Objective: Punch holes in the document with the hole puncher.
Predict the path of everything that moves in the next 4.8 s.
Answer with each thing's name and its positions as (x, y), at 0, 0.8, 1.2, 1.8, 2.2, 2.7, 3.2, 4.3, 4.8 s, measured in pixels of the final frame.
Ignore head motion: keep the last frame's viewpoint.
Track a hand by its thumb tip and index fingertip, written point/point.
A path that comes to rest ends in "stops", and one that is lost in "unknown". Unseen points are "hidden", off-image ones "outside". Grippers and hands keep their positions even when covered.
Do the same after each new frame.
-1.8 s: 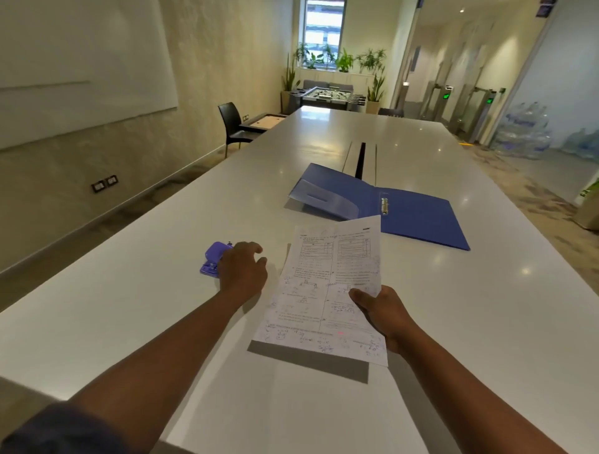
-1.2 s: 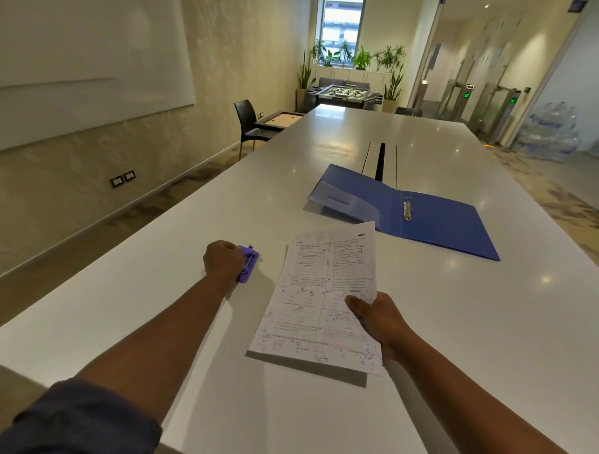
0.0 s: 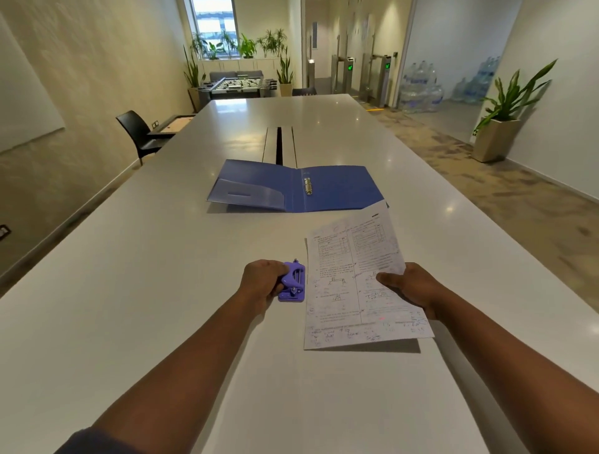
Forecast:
white printed document: (358, 278) (354, 272) (343, 274) stops
left hand: (284, 271)/(285, 272) (286, 270)/(284, 271) (286, 272)/(285, 274) (286, 270)/(286, 272) (287, 271)/(286, 273) (289, 270)/(286, 272) (290, 274)/(285, 278) (289, 274)/(282, 283) (289, 276)/(273, 285)
right hand: (380, 278)/(373, 274) (374, 274)/(369, 270) (363, 273)/(358, 269) stops

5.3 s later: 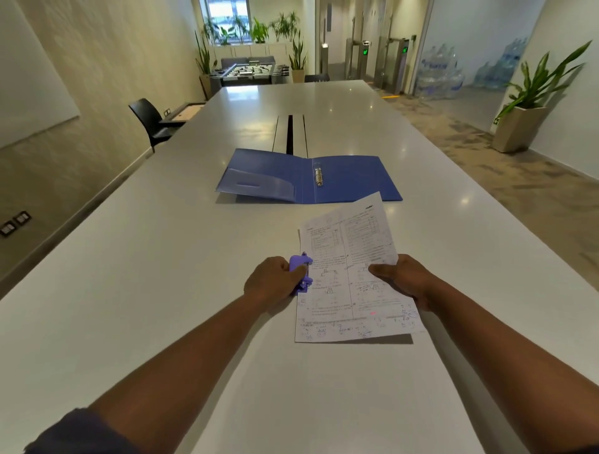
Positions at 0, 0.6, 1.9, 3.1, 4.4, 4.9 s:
purple hole puncher: (299, 272) (299, 272) (302, 275) (302, 275) (294, 275) (183, 278)
white printed document: (350, 270) (350, 271) (469, 279) (528, 299) (466, 250) (466, 250)
left hand: (303, 266)/(290, 283) (312, 284)/(299, 278) (404, 263)/(401, 259) (480, 280)/(464, 270) (286, 264)/(290, 267) (173, 268)/(179, 265)
right hand: (373, 270)/(367, 265) (371, 271)/(366, 266) (488, 278)/(478, 268) (560, 287)/(559, 283) (291, 296)/(297, 259) (171, 300)/(187, 269)

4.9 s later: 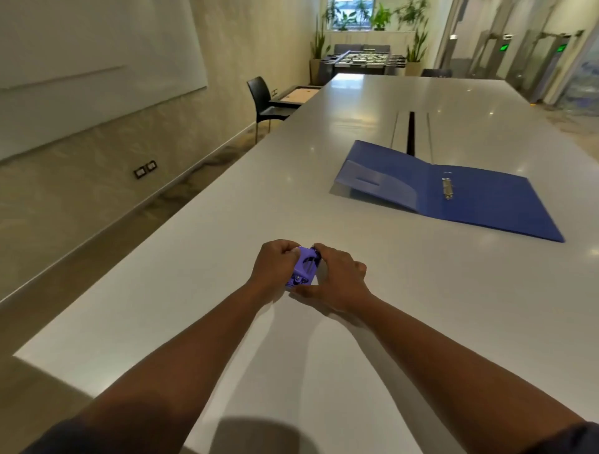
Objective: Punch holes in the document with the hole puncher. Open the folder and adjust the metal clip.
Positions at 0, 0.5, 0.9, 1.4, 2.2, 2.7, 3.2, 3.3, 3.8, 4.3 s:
purple hole puncher: (303, 267) (254, 260) (256, 260) (252, 259) stops
blue ring binder folder: (437, 189) (437, 189) (437, 189) (437, 189) (437, 189) (437, 189) (437, 189) (437, 189) (445, 197) (448, 246)
left hand: (295, 253)/(303, 253) (246, 247)/(255, 248) (249, 247)/(253, 247) (313, 245)/(321, 231) (410, 225)/(393, 211) unknown
right hand: (292, 286)/(306, 257) (240, 276)/(259, 252) (245, 279)/(269, 243) (343, 271)/(360, 242) (494, 250)/(489, 254) (492, 245)/(488, 248) (489, 249)/(485, 253) (488, 247)/(485, 252) (493, 248)/(493, 245) (463, 267)/(474, 259)

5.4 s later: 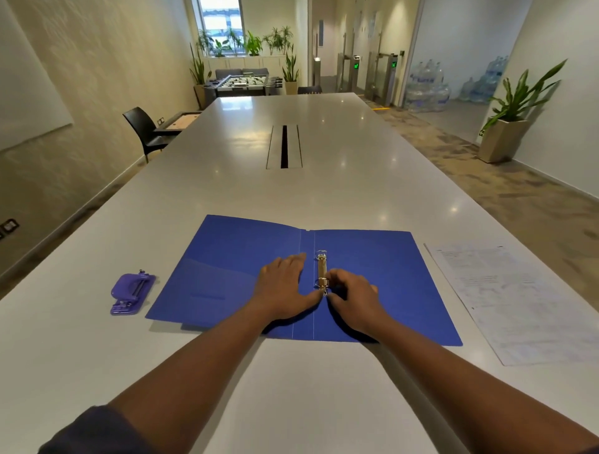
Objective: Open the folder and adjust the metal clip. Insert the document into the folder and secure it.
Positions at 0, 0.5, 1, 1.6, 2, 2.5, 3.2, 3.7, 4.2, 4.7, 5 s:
left hand: (323, 288)/(302, 253) (317, 291)/(308, 270) (314, 287)/(318, 279) (317, 285)/(315, 283) (318, 284)/(317, 288) (313, 286)/(315, 288) (316, 294)/(320, 283) (330, 278)/(314, 290) (452, 294)/(443, 275) (491, 315)/(470, 303) (490, 316)/(474, 302)
right hand: (329, 291)/(324, 285) (321, 288)/(325, 292) (320, 284)/(330, 294) (322, 285)/(321, 290) (320, 284)/(324, 293) (323, 284)/(334, 296) (331, 290)/(329, 288) (349, 270)/(349, 265) (463, 278)/(465, 270) (517, 303)/(547, 294) (517, 299)/(559, 297)

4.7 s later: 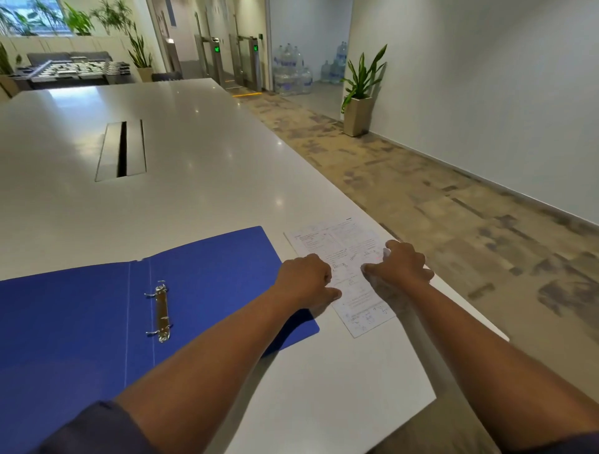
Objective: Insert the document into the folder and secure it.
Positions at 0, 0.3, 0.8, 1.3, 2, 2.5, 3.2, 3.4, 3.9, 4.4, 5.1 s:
white printed document: (354, 271) (353, 272) (354, 272) (353, 269) (353, 266) (336, 227) (217, 225) (213, 236) (198, 233) (190, 267) (196, 268)
left hand: (340, 292)/(323, 286) (341, 292)/(327, 284) (341, 292)/(327, 281) (342, 291)/(327, 280) (342, 292)/(326, 279) (304, 247)/(282, 225) (158, 235)/(156, 215) (159, 247)/(160, 232) (148, 245)/(152, 236) (155, 305)/(147, 295) (164, 310)/(155, 297)
right hand: (361, 271)/(383, 255) (361, 268)/(392, 255) (368, 264)/(396, 257) (370, 266)/(391, 262) (400, 253)/(389, 250) (396, 215)/(393, 222) (269, 242)/(255, 225) (260, 251)/(251, 236) (242, 218)/(237, 224) (229, 243)/(225, 250) (235, 240)/(232, 242)

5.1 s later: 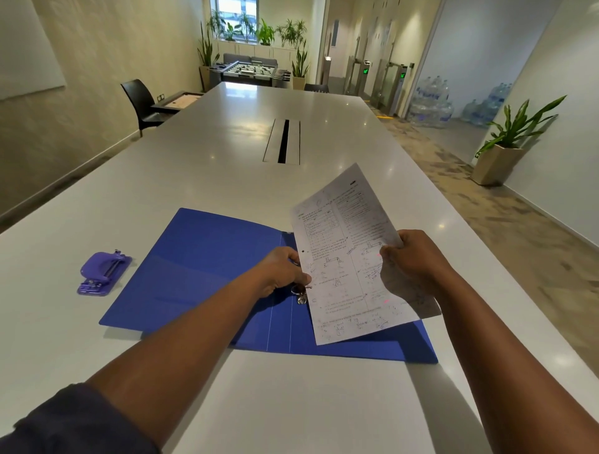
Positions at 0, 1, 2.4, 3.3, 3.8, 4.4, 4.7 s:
white printed document: (351, 257) (356, 263) (358, 294) stops
left hand: (309, 280)/(304, 267) (304, 251)/(303, 247) (302, 299)/(297, 262) (296, 298)/(293, 289) (293, 291)/(292, 293) (293, 296)/(295, 293) (295, 297)/(300, 291)
right hand: (387, 247)/(383, 248) (389, 254)/(385, 256) (331, 285)/(331, 270) (314, 292)/(312, 300) (316, 293)/(314, 305) (314, 293)/(315, 308) (313, 295)/(313, 309)

